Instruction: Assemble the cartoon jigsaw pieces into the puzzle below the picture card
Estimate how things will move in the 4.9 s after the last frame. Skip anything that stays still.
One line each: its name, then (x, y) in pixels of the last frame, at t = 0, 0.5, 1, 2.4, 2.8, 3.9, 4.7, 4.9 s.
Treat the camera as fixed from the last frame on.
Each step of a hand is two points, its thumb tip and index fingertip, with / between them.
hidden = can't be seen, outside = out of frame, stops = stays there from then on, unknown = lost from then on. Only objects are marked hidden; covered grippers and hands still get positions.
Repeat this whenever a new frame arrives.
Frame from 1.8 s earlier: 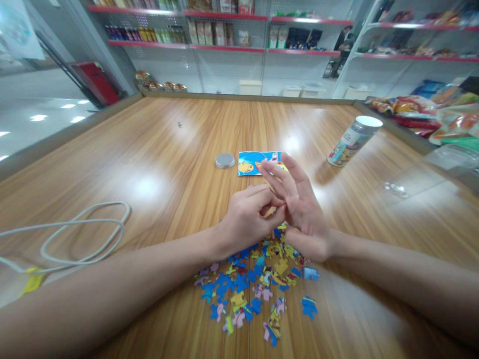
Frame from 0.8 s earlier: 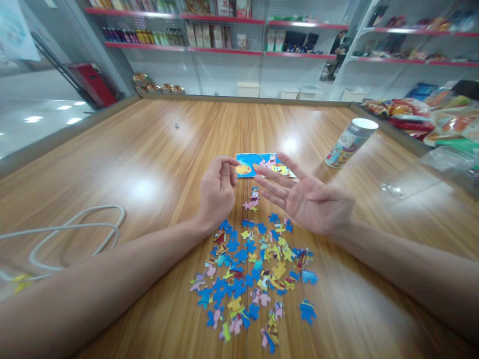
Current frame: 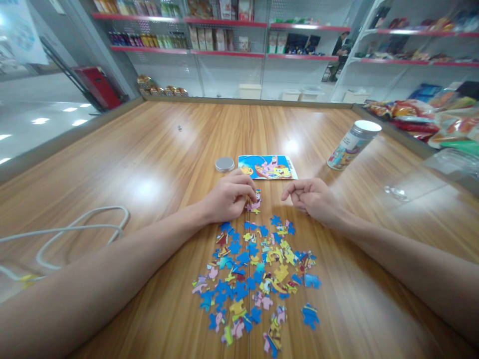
left hand: (241, 195)/(256, 204) (243, 194)/(252, 205) (244, 182)/(251, 208) (249, 192)/(251, 217) (250, 192)/(250, 218) (249, 194)/(247, 218) (249, 186)/(251, 210) (245, 180)/(246, 204)
right hand: (300, 202)/(285, 199) (299, 211)/(276, 214) (305, 212)/(287, 221) (264, 288)/(242, 283) (265, 302)/(245, 298) (261, 302)/(269, 306) (238, 309)/(238, 304) (216, 330)/(227, 317)

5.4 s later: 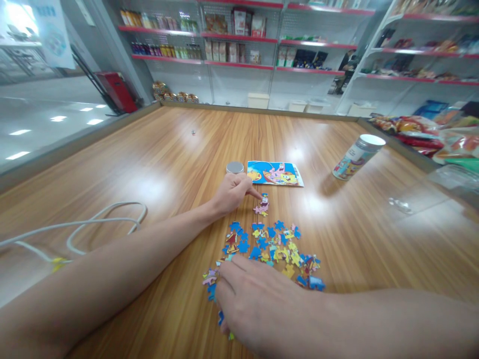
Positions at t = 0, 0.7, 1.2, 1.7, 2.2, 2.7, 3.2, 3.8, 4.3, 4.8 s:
blue and pink jigsaw piece: hidden (266, 185) (263, 192) (262, 198) (263, 193) (264, 192) (261, 194) (244, 194) (244, 196) (245, 199)
left hand: (255, 182)/(261, 198) (263, 215)/(275, 180) (266, 211)/(274, 179) (249, 207)/(272, 183) (255, 200)/(265, 189) (260, 207)/(262, 204) (259, 196)/(255, 198) (248, 198)/(254, 201) (250, 196)/(256, 199) (247, 188)/(256, 190)
right hand: (221, 318)/(226, 307) (265, 193)/(266, 194) (260, 198)/(259, 199) (259, 202)/(258, 204) (266, 198)/(262, 197) (266, 205)/(261, 195) (267, 206)/(260, 195) (267, 204)/(261, 195) (242, 249)/(233, 251) (246, 248)/(237, 247)

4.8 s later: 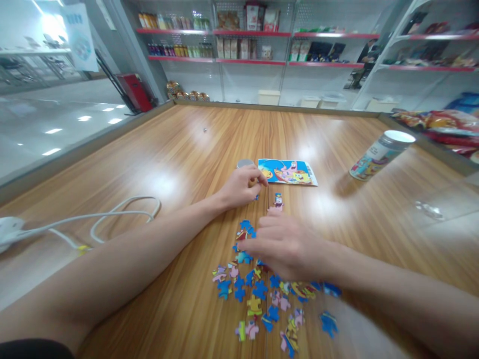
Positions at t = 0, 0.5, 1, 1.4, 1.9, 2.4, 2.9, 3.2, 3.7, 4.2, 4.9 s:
left hand: (258, 185)/(267, 188) (265, 191)/(275, 196) (273, 199)/(280, 198) (275, 209)/(281, 205) stops
right hand: (257, 246)/(248, 246) (267, 239)/(256, 242) (299, 215)/(298, 218) (308, 231)/(321, 228) (298, 243)/(322, 230) (291, 239)/(317, 228) (296, 228)/(321, 224) (297, 228)/(320, 223) (297, 227)/(319, 223) (297, 226)/(319, 222) (302, 323)/(305, 317)

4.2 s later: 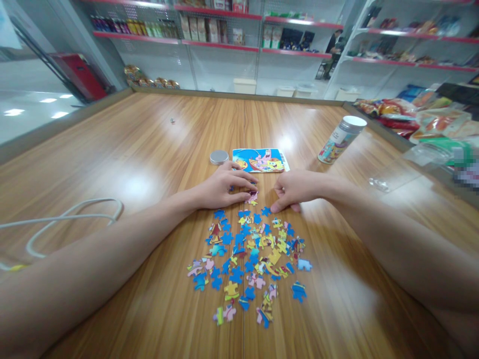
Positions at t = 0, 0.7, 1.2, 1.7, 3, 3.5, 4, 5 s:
right hand: (272, 212)/(292, 205) (276, 296)/(279, 291) (272, 235)/(275, 228) (281, 212)/(286, 216) (301, 237)/(320, 229) (309, 229)/(323, 227) (291, 236)/(302, 233) (286, 244)/(288, 243)

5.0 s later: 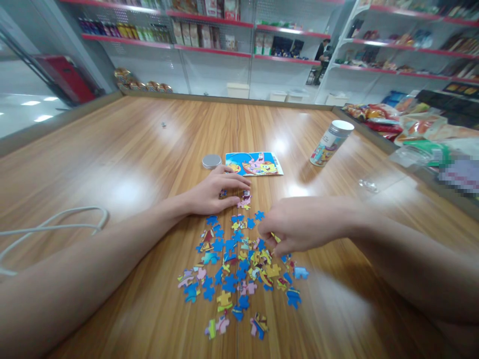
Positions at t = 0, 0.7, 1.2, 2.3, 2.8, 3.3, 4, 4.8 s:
yellow jigsaw piece: (275, 238) (255, 205) (260, 209) (267, 227) hidden hidden hidden hidden
left hand: (242, 202)/(252, 193) (245, 206)/(252, 197) (245, 206)/(252, 196) (244, 206)/(252, 196) (245, 205)/(251, 197) (245, 205)/(251, 197) (245, 205)/(252, 197) (225, 162)/(228, 172)
right hand: (280, 248)/(282, 247) (258, 203)/(259, 204) (264, 207)/(265, 208) (255, 247)/(255, 243) (244, 273)/(244, 270) outside (237, 281)/(235, 269) (265, 164)/(263, 168)

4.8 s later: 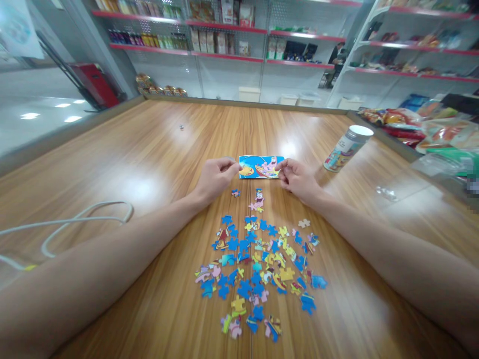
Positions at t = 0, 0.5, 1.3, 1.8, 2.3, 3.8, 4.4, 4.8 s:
left hand: (240, 165)/(242, 174) (236, 162)/(240, 168) (233, 185)/(246, 193) (240, 191)/(256, 201) (248, 195)/(258, 208) stops
right hand: (278, 167)/(277, 171) (279, 183)/(269, 175) (286, 197)/(285, 200) (296, 204)/(298, 208) (283, 245)/(277, 238) (279, 226)/(278, 220) (281, 231)/(276, 229) (283, 230)/(280, 229)

